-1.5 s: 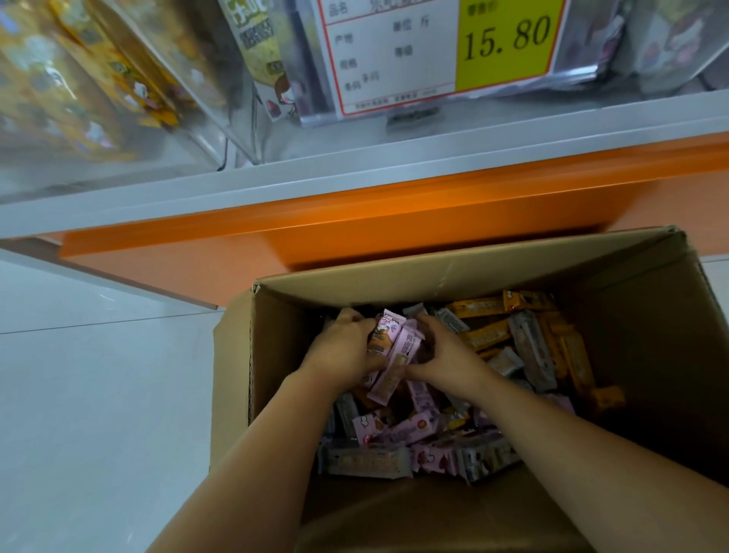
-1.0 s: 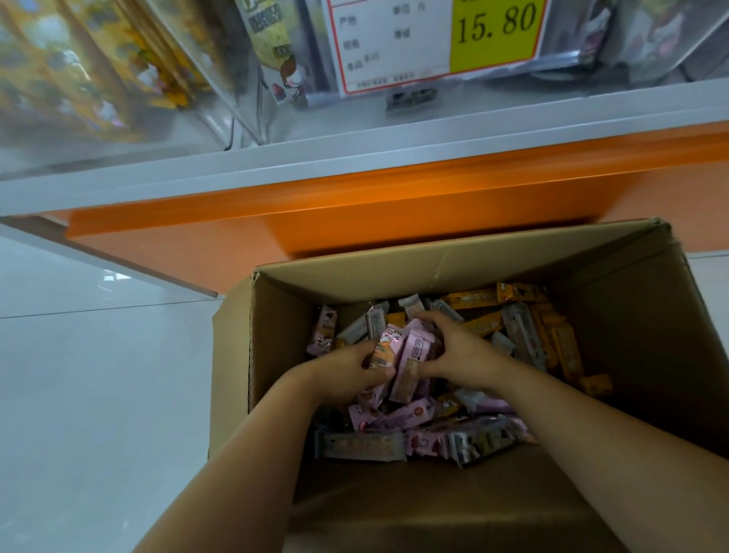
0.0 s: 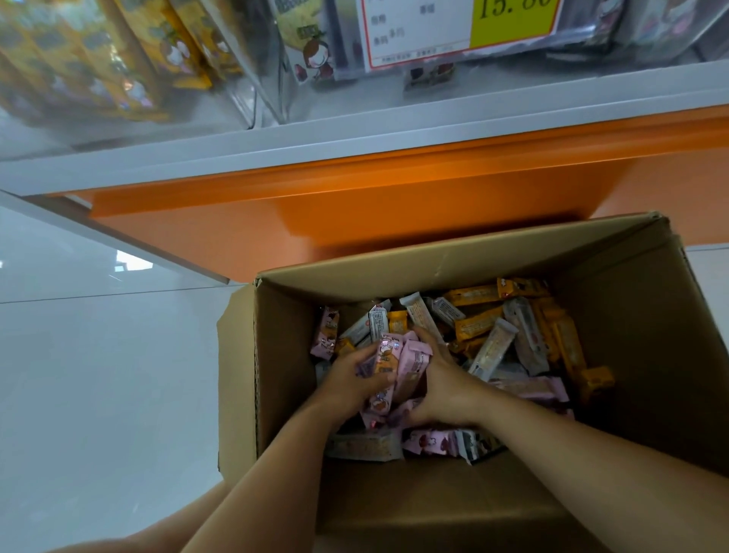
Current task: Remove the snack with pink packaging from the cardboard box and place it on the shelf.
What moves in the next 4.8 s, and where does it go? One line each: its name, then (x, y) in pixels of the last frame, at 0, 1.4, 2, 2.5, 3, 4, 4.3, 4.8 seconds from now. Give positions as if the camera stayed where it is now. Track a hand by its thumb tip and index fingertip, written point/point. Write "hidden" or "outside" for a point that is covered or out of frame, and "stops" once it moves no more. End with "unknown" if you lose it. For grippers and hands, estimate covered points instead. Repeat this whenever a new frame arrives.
bunch of pink snack packets: (399, 369) (414, 324) (451, 244) hidden hidden outside outside outside
left hand: (394, 375)/(397, 346) (403, 335)/(410, 314) (462, 327)/(481, 284) unknown
right hand: (396, 420)/(396, 331) (412, 357)/(421, 309) (472, 369)/(535, 170) unknown

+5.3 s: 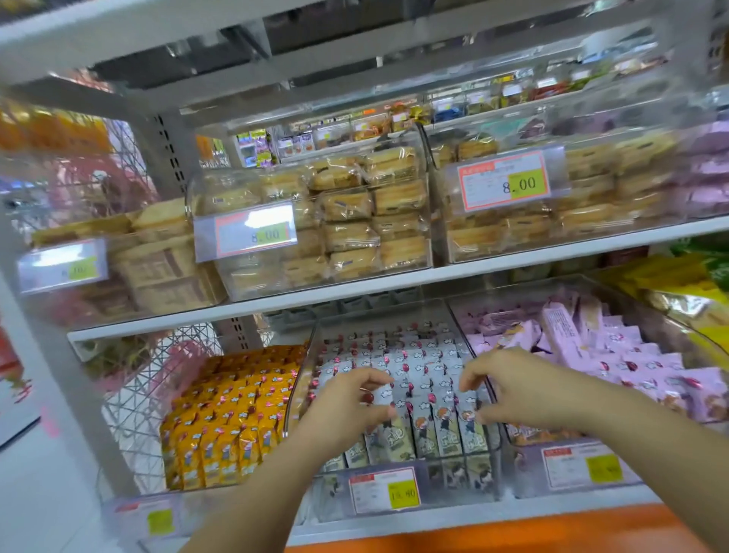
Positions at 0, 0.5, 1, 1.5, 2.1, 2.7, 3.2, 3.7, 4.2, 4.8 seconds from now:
bunch of pink snack packets: (552, 331) (552, 331) (552, 331) (535, 337) hidden hidden hidden hidden hidden hidden
gray snack packet: (446, 391) (467, 418) (471, 423) (469, 429) hidden hidden hidden hidden hidden hidden
pink snack packet: (518, 337) (518, 337) (518, 337) (518, 337) (534, 341) (566, 317) (581, 387) (581, 406) hidden hidden
pink snack packet: (562, 333) (562, 333) (562, 333) (561, 326) (570, 321) (574, 314) (584, 389) hidden hidden hidden
pink snack packet: hidden hidden hidden hidden hidden hidden (575, 318) (575, 318) (569, 318) (587, 327)
pink snack packet: hidden hidden hidden hidden hidden hidden (618, 313) (618, 313) (612, 311) (640, 312)
left hand: (400, 404)/(395, 373) (474, 414)/(464, 381) (471, 438)/(470, 388) (465, 420)/(464, 408) (516, 353)/(479, 350) (532, 329)/(534, 307) (559, 388)/(558, 353) (561, 407)/(564, 358) (566, 333)/(544, 314) (558, 345)/(574, 306)
right hand: (466, 413)/(452, 386) (473, 394)/(458, 379) (475, 401)/(458, 383) (545, 335)/(550, 298) (583, 339)/(577, 289) (582, 338)/(580, 293) (574, 372)/(585, 335) (613, 335)/(595, 330) (581, 352)/(566, 327) (597, 329)/(600, 301)

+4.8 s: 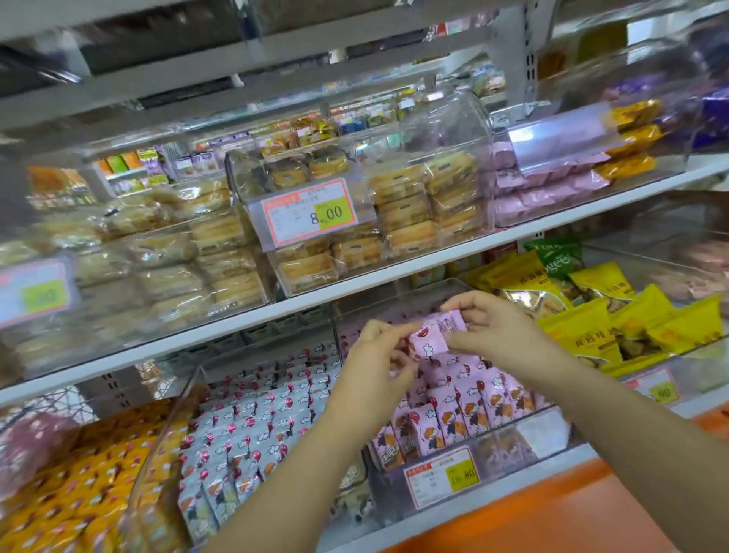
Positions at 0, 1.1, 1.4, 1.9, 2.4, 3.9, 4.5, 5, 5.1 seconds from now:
pink snack packet: (427, 342) (351, 387) (374, 420) (371, 421) (381, 442) hidden hidden hidden hidden
pink snack packet: (452, 327) (377, 375) (386, 378) (406, 379) (407, 438) hidden hidden hidden hidden
pink snack packet: (391, 335) (391, 335) (391, 335) (391, 335) (391, 335) (485, 338) (521, 371) (516, 371) (513, 372)
left hand: (413, 361)/(424, 319) (365, 373)/(349, 352) (391, 400)/(373, 366) (374, 393)/(365, 364) (400, 434)/(387, 408) (477, 328)/(448, 301) (530, 359)/(513, 332) (517, 359)/(500, 331) (516, 358)/(497, 330)
right hand: (442, 340)/(440, 313) (397, 415)/(379, 369) (397, 410)/(388, 357) (400, 411)/(404, 364) (406, 424)/(398, 422) (512, 347)/(521, 339) (539, 377)/(522, 354) (534, 386)/(518, 352) (534, 388)/(520, 356)

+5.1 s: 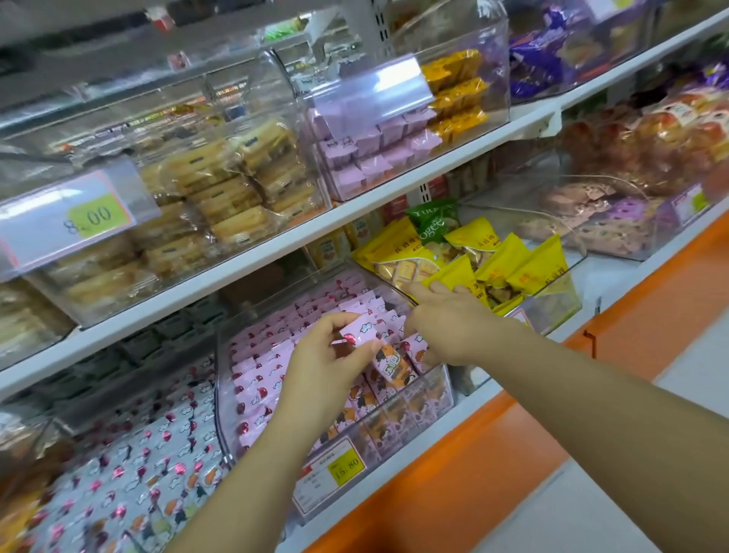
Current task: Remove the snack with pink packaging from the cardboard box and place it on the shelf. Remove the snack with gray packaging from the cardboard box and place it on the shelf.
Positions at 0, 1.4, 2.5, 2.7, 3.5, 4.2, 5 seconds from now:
pink snack packet: (379, 350) (418, 346) (405, 351) (405, 351) hidden hidden hidden
left hand: (382, 335)/(363, 310) (436, 350)/(421, 333) (388, 377)/(383, 347) (301, 538)/(303, 521) outside outside outside
right hand: (415, 357)/(402, 327) (428, 335)/(418, 323) (423, 370)/(413, 368) (368, 518)/(359, 511) outside outside outside

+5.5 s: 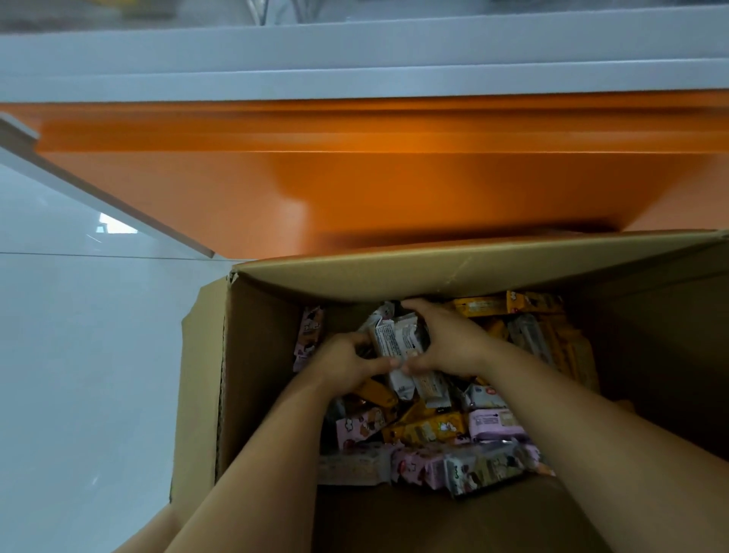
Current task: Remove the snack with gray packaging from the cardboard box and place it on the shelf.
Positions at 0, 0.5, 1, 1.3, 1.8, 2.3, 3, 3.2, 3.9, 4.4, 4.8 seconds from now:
bunch of gray snack packets: (402, 353) (421, 354) (480, 403) hidden hidden hidden hidden hidden hidden hidden hidden
left hand: (401, 357)/(390, 339) (414, 366)/(407, 334) (462, 423)/(468, 404) unknown
right hand: (397, 368)/(398, 294) (422, 378)/(412, 318) (484, 429)/(454, 335) unknown

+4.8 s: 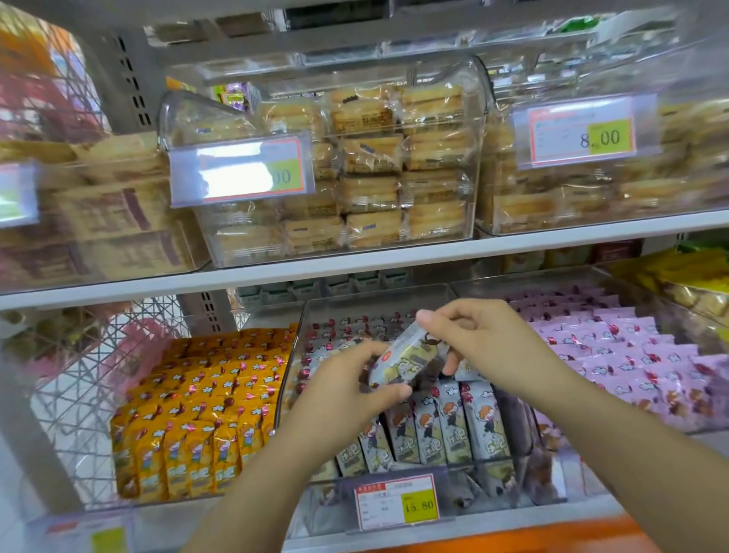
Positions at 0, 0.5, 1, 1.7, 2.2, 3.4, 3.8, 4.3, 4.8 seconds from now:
gray snack packet: (404, 357) (446, 414) (447, 418) (460, 440) (463, 435) hidden hidden hidden hidden
gray snack packet: (345, 356) (345, 356) (345, 356) (345, 356) (345, 356) (353, 343) (392, 361) (387, 435) (384, 432)
left hand: (414, 382)/(408, 355) (373, 437)/(377, 448) (385, 459)/(394, 462) (416, 402)/(416, 411) (356, 386)/(368, 379) (340, 360)/(333, 328) (361, 403)/(367, 360) (359, 416)/(361, 382) (365, 436)/(361, 398)
right hand: (413, 310)/(417, 328) (427, 403)/(425, 369) (429, 405)/(427, 372) (432, 415)/(406, 362) (425, 394)/(413, 378) (349, 424)/(358, 364) (393, 340)/(393, 327) (370, 447)/(356, 400) (369, 435)/(358, 397)

